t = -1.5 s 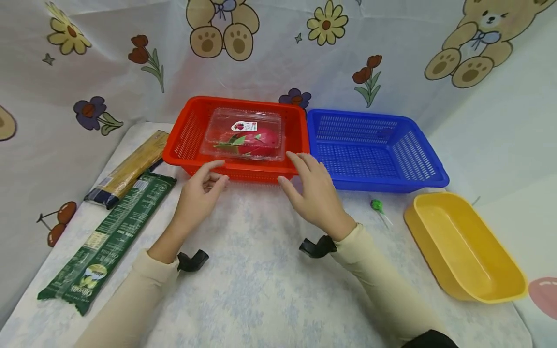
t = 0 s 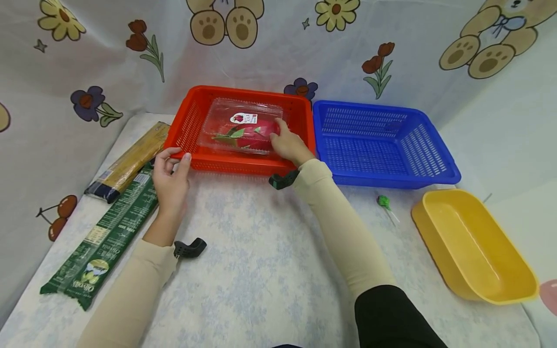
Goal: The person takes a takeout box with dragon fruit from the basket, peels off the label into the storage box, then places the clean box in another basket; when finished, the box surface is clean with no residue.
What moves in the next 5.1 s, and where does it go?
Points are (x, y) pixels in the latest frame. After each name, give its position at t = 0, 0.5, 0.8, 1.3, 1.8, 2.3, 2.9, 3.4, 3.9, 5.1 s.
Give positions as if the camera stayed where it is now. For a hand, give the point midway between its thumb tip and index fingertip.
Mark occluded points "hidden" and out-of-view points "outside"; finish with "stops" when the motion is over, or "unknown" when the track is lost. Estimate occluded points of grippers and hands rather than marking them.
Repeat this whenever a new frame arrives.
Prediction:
clear takeout box with dragon fruit: (242, 127) (239, 128) (244, 127) (248, 123) (256, 124) (270, 158) (273, 211) (286, 223) (288, 219) (288, 219)
white and red fruit label sticker: (244, 118) (240, 117) (243, 118) (246, 110) (257, 109) (272, 148) (272, 203) (289, 212) stops
right hand: (276, 125) (274, 120) (281, 113) (290, 108) (310, 113) (327, 152) (328, 203) (339, 221) stops

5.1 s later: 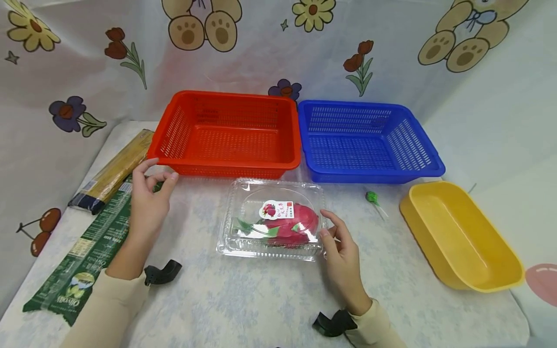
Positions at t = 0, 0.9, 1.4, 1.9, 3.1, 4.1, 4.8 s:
left hand: (169, 166) (231, 215) (237, 221) stops
right hand: (327, 222) (326, 222) (327, 221) (327, 220) (290, 209) (290, 215) (288, 206)

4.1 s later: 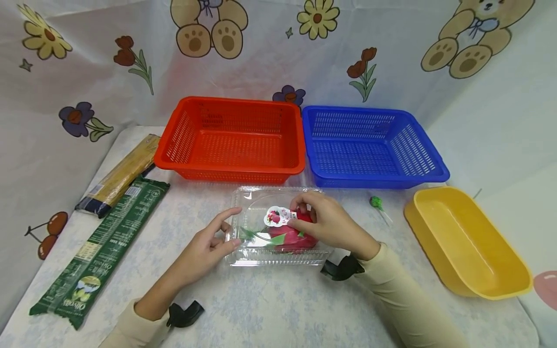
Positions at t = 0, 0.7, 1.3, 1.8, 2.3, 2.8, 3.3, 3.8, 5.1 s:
white and red fruit label sticker: (279, 217) (279, 215) (285, 206) (306, 205) (351, 210) (401, 228) (457, 234) (446, 236) (443, 241)
right hand: (294, 219) (293, 210) (301, 207) (324, 209) (369, 220) (419, 236) (470, 238) (460, 237) (477, 221)

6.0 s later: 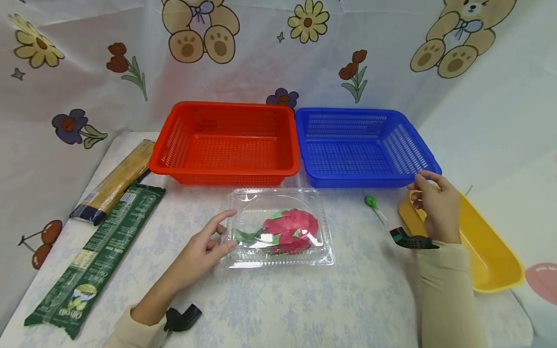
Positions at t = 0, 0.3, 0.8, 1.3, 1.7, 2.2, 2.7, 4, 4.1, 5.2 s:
clear takeout box with dragon fruit: (278, 227) (279, 227) (279, 227) (280, 227) (279, 227) (278, 223) (294, 191) (343, 126) (347, 124) (362, 142)
left hand: (238, 229) (239, 229) (238, 229) (239, 228) (239, 225) (238, 213) (246, 176) (310, 103) (317, 103) (350, 126)

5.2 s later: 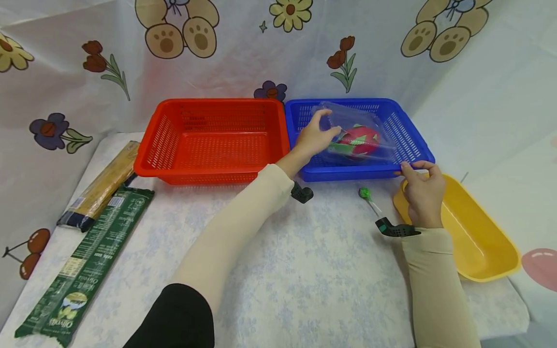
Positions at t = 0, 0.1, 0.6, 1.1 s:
clear takeout box with dragon fruit: (352, 134) (357, 136) (362, 139) (362, 139)
left hand: (339, 118) (341, 121) (338, 131) (339, 128)

